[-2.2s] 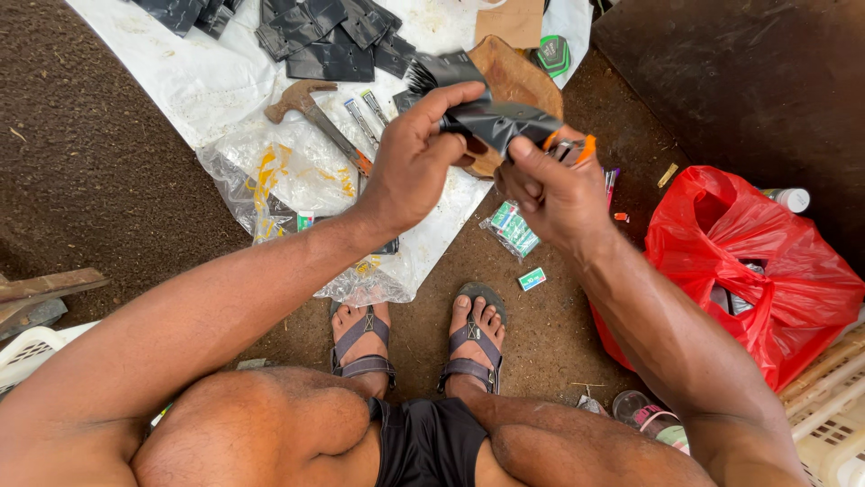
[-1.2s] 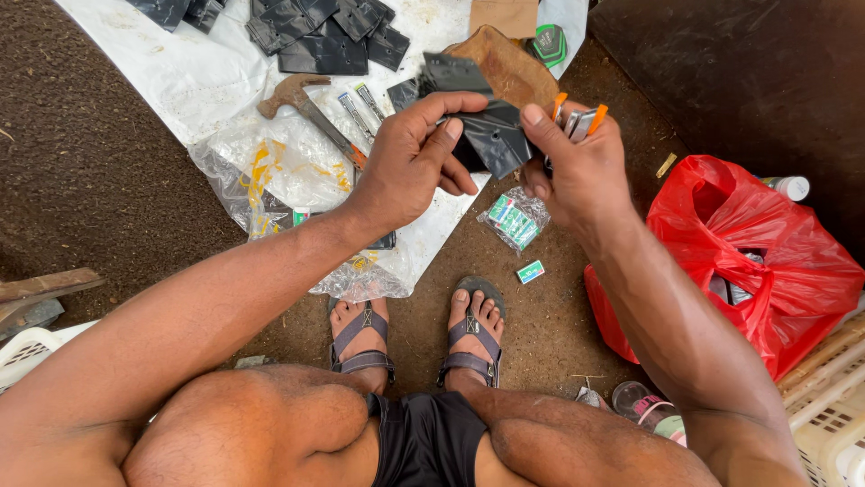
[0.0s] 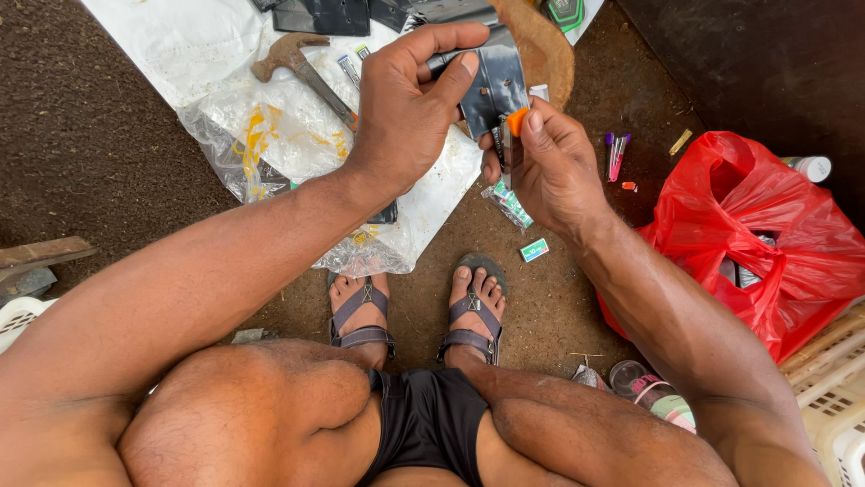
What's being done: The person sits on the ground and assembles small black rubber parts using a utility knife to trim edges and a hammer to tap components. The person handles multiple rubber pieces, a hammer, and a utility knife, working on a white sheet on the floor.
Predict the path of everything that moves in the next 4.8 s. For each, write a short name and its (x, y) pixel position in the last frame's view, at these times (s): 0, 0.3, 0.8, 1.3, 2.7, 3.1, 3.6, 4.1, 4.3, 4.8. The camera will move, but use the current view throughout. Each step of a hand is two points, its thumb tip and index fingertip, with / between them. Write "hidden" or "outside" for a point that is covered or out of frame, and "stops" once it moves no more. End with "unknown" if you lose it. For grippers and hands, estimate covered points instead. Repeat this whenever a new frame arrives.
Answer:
bundle of black plastic pieces: (487, 68) (488, 72) (490, 72) (491, 70) (500, 63) (501, 63) (504, 68) (495, 81) (499, 98) (498, 72)
metal stapler with orange tips: (511, 141) (512, 134) (509, 130) (529, 125) (507, 139) (504, 138) (582, 113) (585, 99) stops
left hand: (472, 61)/(483, 36) (478, 67)/(489, 40) (480, 66)/(490, 40) (477, 68)/(486, 41) (484, 63)/(496, 32) (483, 63)/(495, 34) (472, 68)/(487, 37) (473, 75)/(492, 44) (471, 76)/(491, 54) (479, 66)/(497, 38)
right hand: (535, 114)/(494, 113) (539, 108)/(503, 120) (533, 104)/(502, 114) (550, 95)/(512, 104) (529, 108)/(494, 120) (523, 107)/(493, 117) (527, 99)/(515, 80) (521, 98)/(538, 99) (536, 89)/(539, 99) (530, 93)/(533, 108)

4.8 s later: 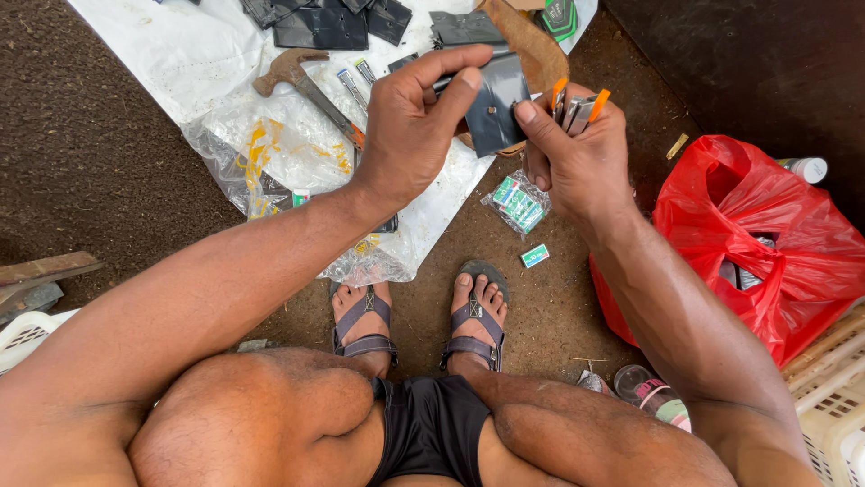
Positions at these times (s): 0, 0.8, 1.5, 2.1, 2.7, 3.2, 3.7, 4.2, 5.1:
bundle of black plastic pieces: (492, 87) (481, 80) (485, 82) (485, 86) (486, 90) (485, 80) (490, 79) (490, 83) (481, 117)
metal stapler with orange tips: (576, 110) (507, 144) (501, 136) (521, 132) (522, 132) (505, 146) (492, 147) (518, 148) (556, 117)
left hand: (474, 82)/(490, 55) (462, 64)/(471, 37) (471, 73)/(479, 48) (467, 71)/(476, 49) (469, 75)/(479, 53) (466, 68)/(476, 42) (474, 70)/(483, 47) (473, 79)/(482, 58) (469, 99)/(460, 41)
right hand: (524, 106)/(528, 120) (536, 118)/(501, 141) (526, 113)/(496, 127) (544, 105)/(507, 114) (536, 104)/(510, 116) (530, 119)/(500, 138) (509, 122)/(480, 133) (517, 131)/(495, 144) (510, 120)/(512, 118)

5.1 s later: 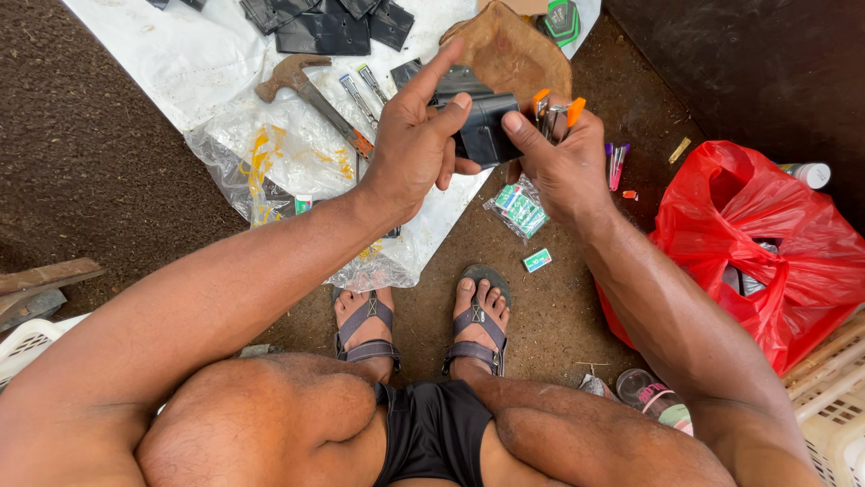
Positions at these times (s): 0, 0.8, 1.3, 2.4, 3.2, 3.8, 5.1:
bundle of black plastic pieces: (481, 119) (506, 120) (508, 120) (475, 111) (482, 125) (490, 122) (473, 79)
metal stapler with orange tips: (556, 119) (580, 96) (573, 119) (553, 128) (572, 113) (568, 117) (510, 146)
left hand: (468, 101)/(460, 43) (461, 97)/(466, 53) (451, 108)/(452, 55) (472, 110)/(498, 97) (476, 114)/(501, 97) (469, 114)/(504, 96) (480, 95)/(490, 51)
right hand: (510, 122)/(512, 120) (541, 111)/(536, 111) (533, 131)/(524, 114) (509, 152)/(521, 148) (528, 120)/(537, 116) (526, 125)/(534, 120) (527, 128)/(493, 119)

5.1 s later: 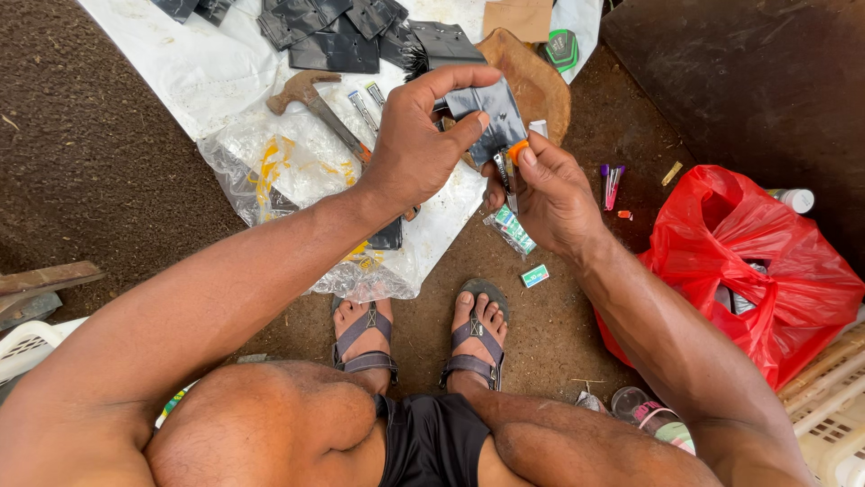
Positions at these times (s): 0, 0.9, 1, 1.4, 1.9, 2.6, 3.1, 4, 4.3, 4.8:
bundle of black plastic pieces: (478, 103) (486, 108) (485, 108) (484, 107) (484, 108) (487, 110) (484, 113) (487, 104) (488, 105) (489, 118)
metal stapler with orange tips: (512, 166) (516, 163) (516, 163) (514, 163) (512, 160) (510, 158) (528, 156) (505, 165) (501, 163) (540, 162)
left hand: (484, 117)/(495, 77) (491, 127)/(501, 89) (489, 124)/(500, 87) (489, 123)/(499, 86) (489, 125)/(497, 85) (490, 127)/(498, 86) (489, 131)/(497, 87) (490, 123)/(500, 82) (491, 125)/(501, 84) (483, 128)/(494, 96)
right hand: (529, 150)/(496, 140) (527, 143)/(504, 140) (527, 144)/(504, 140) (526, 142)/(503, 142) (522, 140)/(503, 142) (520, 139)/(505, 142) (539, 133)/(522, 142) (519, 152)/(498, 156) (513, 154)/(497, 153) (516, 165)/(503, 157)

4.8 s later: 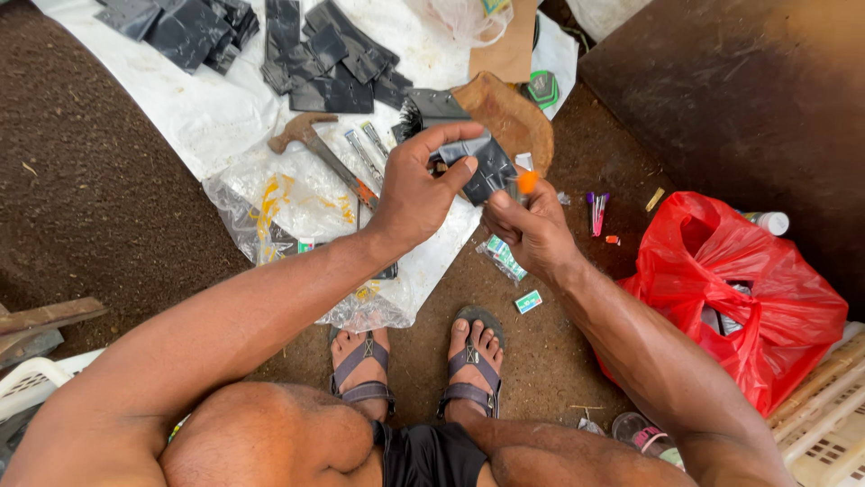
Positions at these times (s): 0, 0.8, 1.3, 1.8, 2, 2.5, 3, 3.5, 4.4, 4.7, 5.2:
bundle of black plastic pieces: (476, 153) (484, 154) (482, 143) (466, 129) (465, 129) (466, 134) (471, 135) (474, 134) stops
metal stapler with orange tips: (524, 191) (559, 167) (565, 155) (548, 155) (533, 159) (499, 193) (499, 188) (507, 181) (516, 180) (498, 193) (492, 186)
left hand: (471, 162)/(479, 133) (468, 142)/(484, 117) (463, 141)/(488, 129) (465, 133)/(478, 114) (464, 131)/(474, 106) (468, 145)/(474, 112) (475, 145)/(482, 111) stops
right hand: (502, 195)/(490, 187) (509, 174)/(517, 176) (520, 151)/(528, 154) (509, 156)/(515, 160) (525, 163)/(515, 157) (517, 176)/(491, 180) (512, 167)/(487, 167) (524, 162)/(500, 168) (535, 161)/(511, 173) (517, 173)/(493, 186) (502, 168)/(485, 175)

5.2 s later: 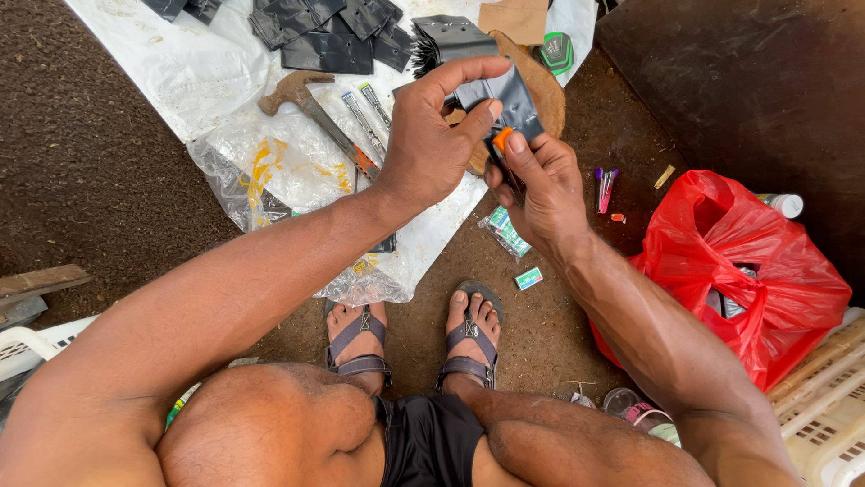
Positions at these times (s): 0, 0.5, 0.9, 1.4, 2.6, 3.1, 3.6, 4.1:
bundle of black plastic pieces: (495, 92) (503, 108) (492, 125) (500, 131) (490, 101) stops
metal stapler with orange tips: (504, 157) (595, 114) (576, 120) (585, 119) (511, 164) (510, 156) (511, 155) (526, 146)
left hand: (494, 108)/(504, 69) (478, 113)/(507, 90) (479, 108)/(475, 43) (476, 108)/(501, 96) (475, 96)/(491, 64) (483, 99)/(501, 67) (483, 104)/(499, 72) (482, 104)/(498, 74)
right hand: (516, 137)/(497, 144) (539, 125)/(535, 128) (518, 132)/(531, 122) (529, 117)/(539, 119) (534, 146)/(498, 148) (531, 134)/(504, 146) (530, 133)/(506, 147) (547, 123)/(519, 137)

